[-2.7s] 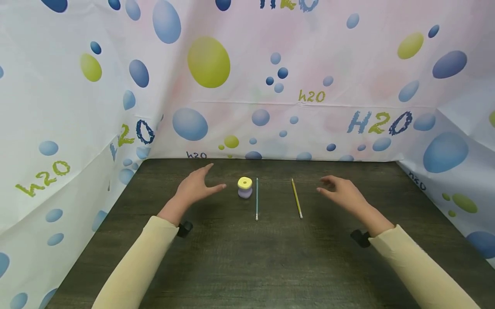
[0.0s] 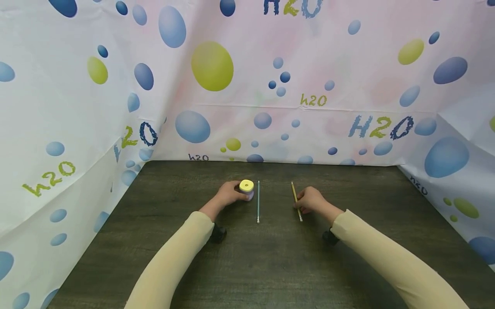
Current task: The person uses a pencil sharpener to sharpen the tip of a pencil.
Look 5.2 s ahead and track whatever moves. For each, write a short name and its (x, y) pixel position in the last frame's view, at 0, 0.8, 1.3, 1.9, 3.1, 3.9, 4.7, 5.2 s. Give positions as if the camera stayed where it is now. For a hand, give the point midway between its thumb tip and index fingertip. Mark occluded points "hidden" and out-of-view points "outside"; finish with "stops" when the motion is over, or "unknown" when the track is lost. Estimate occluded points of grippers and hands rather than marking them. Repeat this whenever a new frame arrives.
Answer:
lavender pencil sharpener with yellow lid: (247, 190) (246, 190) (246, 190) (243, 187) (238, 180) (239, 183) (247, 188) (251, 189)
yellow pencil: (297, 201) (297, 199) (299, 197) (299, 193) (309, 181) (311, 185) (304, 194) (300, 195)
left hand: (245, 191) (245, 192) (245, 191) (241, 188) (236, 181) (237, 184) (245, 190) (249, 190)
right hand: (296, 204) (298, 202) (300, 199) (300, 195) (309, 181) (312, 187) (305, 197) (303, 199)

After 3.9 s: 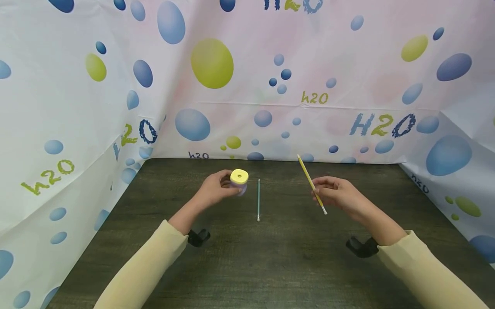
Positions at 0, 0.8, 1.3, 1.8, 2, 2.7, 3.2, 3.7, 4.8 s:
lavender pencil sharpener with yellow lid: (239, 182) (248, 186) (251, 187) (256, 187) (257, 187) (257, 191) (259, 196) stops
yellow pencil: (312, 184) (304, 193) (301, 194) (296, 195) (294, 198) stops
left hand: (237, 182) (246, 188) (250, 189) (255, 188) (256, 188) (258, 193) (259, 198) stops
right hand: (313, 186) (306, 196) (303, 197) (299, 199) (297, 201) (298, 203) (297, 202) (294, 199) (286, 201)

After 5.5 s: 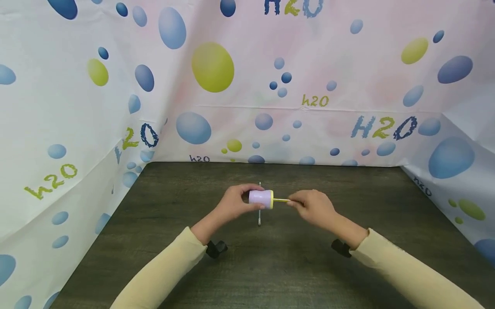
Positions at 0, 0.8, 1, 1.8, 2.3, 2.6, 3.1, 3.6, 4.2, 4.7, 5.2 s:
lavender pencil sharpener with yellow lid: (261, 199) (261, 194) (264, 198) (260, 194) (262, 197) (257, 190) (260, 194) (262, 191) (261, 191) (264, 198) (263, 192)
yellow pencil: (294, 201) (294, 196) (296, 202) (293, 194) (294, 200) (291, 189) (293, 195) (294, 193) (294, 193) (296, 201) (295, 193)
left hand: (263, 199) (262, 195) (265, 199) (260, 194) (262, 197) (257, 191) (259, 193) (263, 193) (260, 191) (264, 198) (263, 193)
right hand: (286, 205) (288, 193) (288, 205) (290, 194) (288, 203) (285, 192) (290, 193) (288, 197) (291, 193) (291, 206) (294, 193)

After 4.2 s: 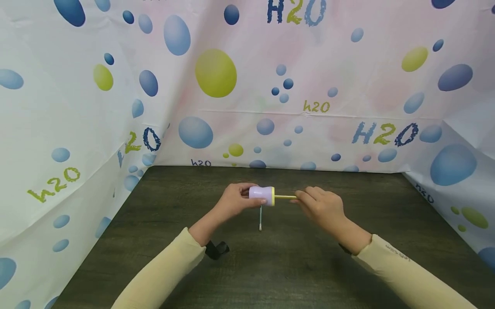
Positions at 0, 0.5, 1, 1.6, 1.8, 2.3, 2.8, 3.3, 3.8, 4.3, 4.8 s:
lavender pencil sharpener with yellow lid: (262, 196) (266, 202) (264, 197) (268, 202) (266, 199) (267, 201) (270, 204) (268, 202) stops
yellow pencil: (295, 197) (298, 206) (297, 198) (300, 206) (299, 201) (300, 202) (302, 208) (301, 202) (300, 206) (299, 199) (299, 204)
left hand: (261, 195) (266, 202) (265, 198) (269, 205) (267, 201) (266, 200) (270, 206) (269, 202) (268, 205) (265, 201) (267, 201)
right hand: (293, 197) (293, 211) (295, 198) (293, 209) (292, 204) (298, 202) (295, 211) (298, 200) (292, 210) (297, 196) (293, 205)

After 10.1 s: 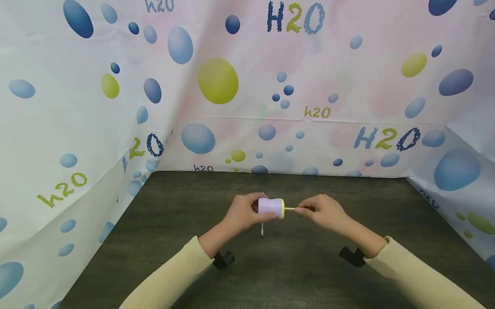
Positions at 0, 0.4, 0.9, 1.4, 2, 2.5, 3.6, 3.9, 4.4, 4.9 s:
right hand: (293, 214) (293, 205) (291, 216) (295, 204) (296, 214) (295, 203) (293, 202) (290, 215) (295, 202) (294, 220)

